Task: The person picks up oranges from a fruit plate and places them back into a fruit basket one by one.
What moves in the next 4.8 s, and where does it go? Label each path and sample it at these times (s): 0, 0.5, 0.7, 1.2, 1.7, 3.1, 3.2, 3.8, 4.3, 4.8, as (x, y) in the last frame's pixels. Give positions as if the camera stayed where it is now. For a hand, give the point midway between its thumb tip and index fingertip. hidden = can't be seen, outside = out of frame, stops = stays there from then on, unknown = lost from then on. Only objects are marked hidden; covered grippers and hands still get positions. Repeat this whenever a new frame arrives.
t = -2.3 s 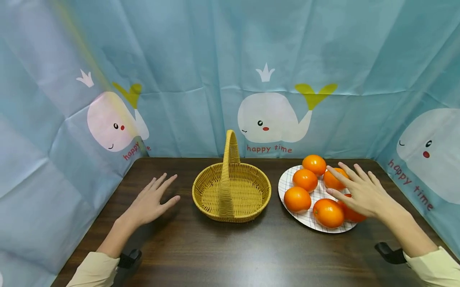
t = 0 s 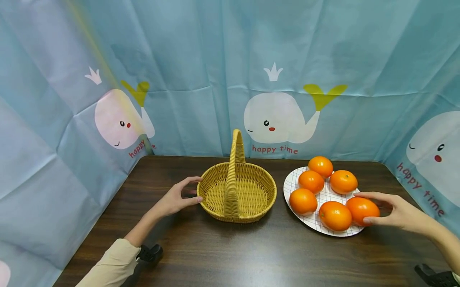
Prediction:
orange: (363, 211) (371, 200) (366, 194) (342, 183) (327, 181) (264, 184) (262, 186) (260, 189) (234, 185) (234, 185)
right hand: (360, 209) (369, 197) (365, 192) (341, 182) (325, 179) (262, 182) (260, 183) (257, 189) (276, 187) (306, 186)

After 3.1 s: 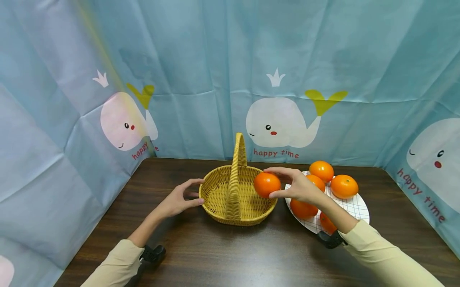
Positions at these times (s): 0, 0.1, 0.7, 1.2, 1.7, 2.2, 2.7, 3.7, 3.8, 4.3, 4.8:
orange: (267, 185) (266, 186) (263, 190) (229, 184) stops
orange: (331, 222) (331, 222) (331, 222) (331, 222) (331, 222) (331, 222) (331, 222) (341, 217) (343, 215) (341, 190) (323, 185)
right hand: (263, 185) (262, 186) (259, 192) (277, 190) (307, 189) (328, 192) (337, 204) (337, 216) (339, 213) (340, 190) (322, 185)

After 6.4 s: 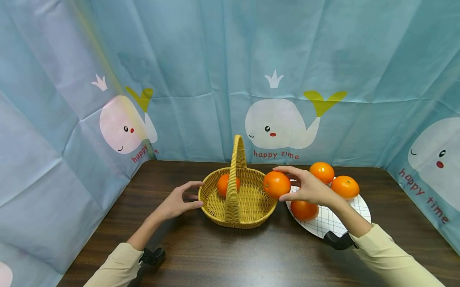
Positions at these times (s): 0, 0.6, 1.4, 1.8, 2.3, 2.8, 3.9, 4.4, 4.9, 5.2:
orange: (277, 185) (265, 190) (256, 200) (238, 206) stops
right hand: (273, 186) (260, 192) (259, 196) (274, 191) (293, 188) (306, 192) (306, 208) stops

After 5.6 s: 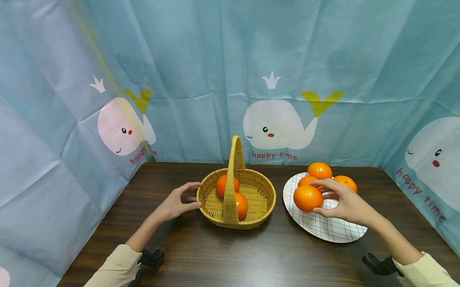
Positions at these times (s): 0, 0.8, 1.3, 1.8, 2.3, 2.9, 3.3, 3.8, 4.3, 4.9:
orange: (308, 199) (293, 186) (280, 184) (271, 182) (263, 184) (260, 188) (259, 190) (249, 188) stops
right hand: (309, 200) (294, 187) (281, 185) (270, 183) (263, 184) (258, 189) (258, 191) (269, 189) (286, 186) (310, 185)

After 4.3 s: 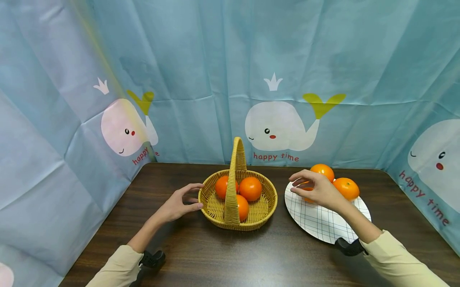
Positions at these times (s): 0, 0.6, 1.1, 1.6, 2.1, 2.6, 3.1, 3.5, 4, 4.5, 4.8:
orange: (311, 191) (311, 191) (311, 191) (312, 190) (311, 191) (310, 191) (310, 190) (312, 188) (307, 178) (289, 178) (284, 178)
right hand: (288, 188) (312, 187) (313, 186) (308, 188) (308, 189) (307, 190) (306, 190) (309, 187) (305, 178) (288, 177) (282, 178)

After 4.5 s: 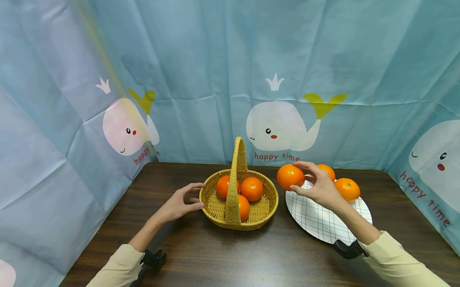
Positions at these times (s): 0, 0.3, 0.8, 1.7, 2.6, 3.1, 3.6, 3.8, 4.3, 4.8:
orange: (290, 178) (285, 178) (274, 184) (262, 200) (256, 208) stops
right hand: (289, 177) (283, 178) (272, 184) (258, 202) (293, 193) (318, 186) (337, 182) (343, 180) (346, 184) (341, 187)

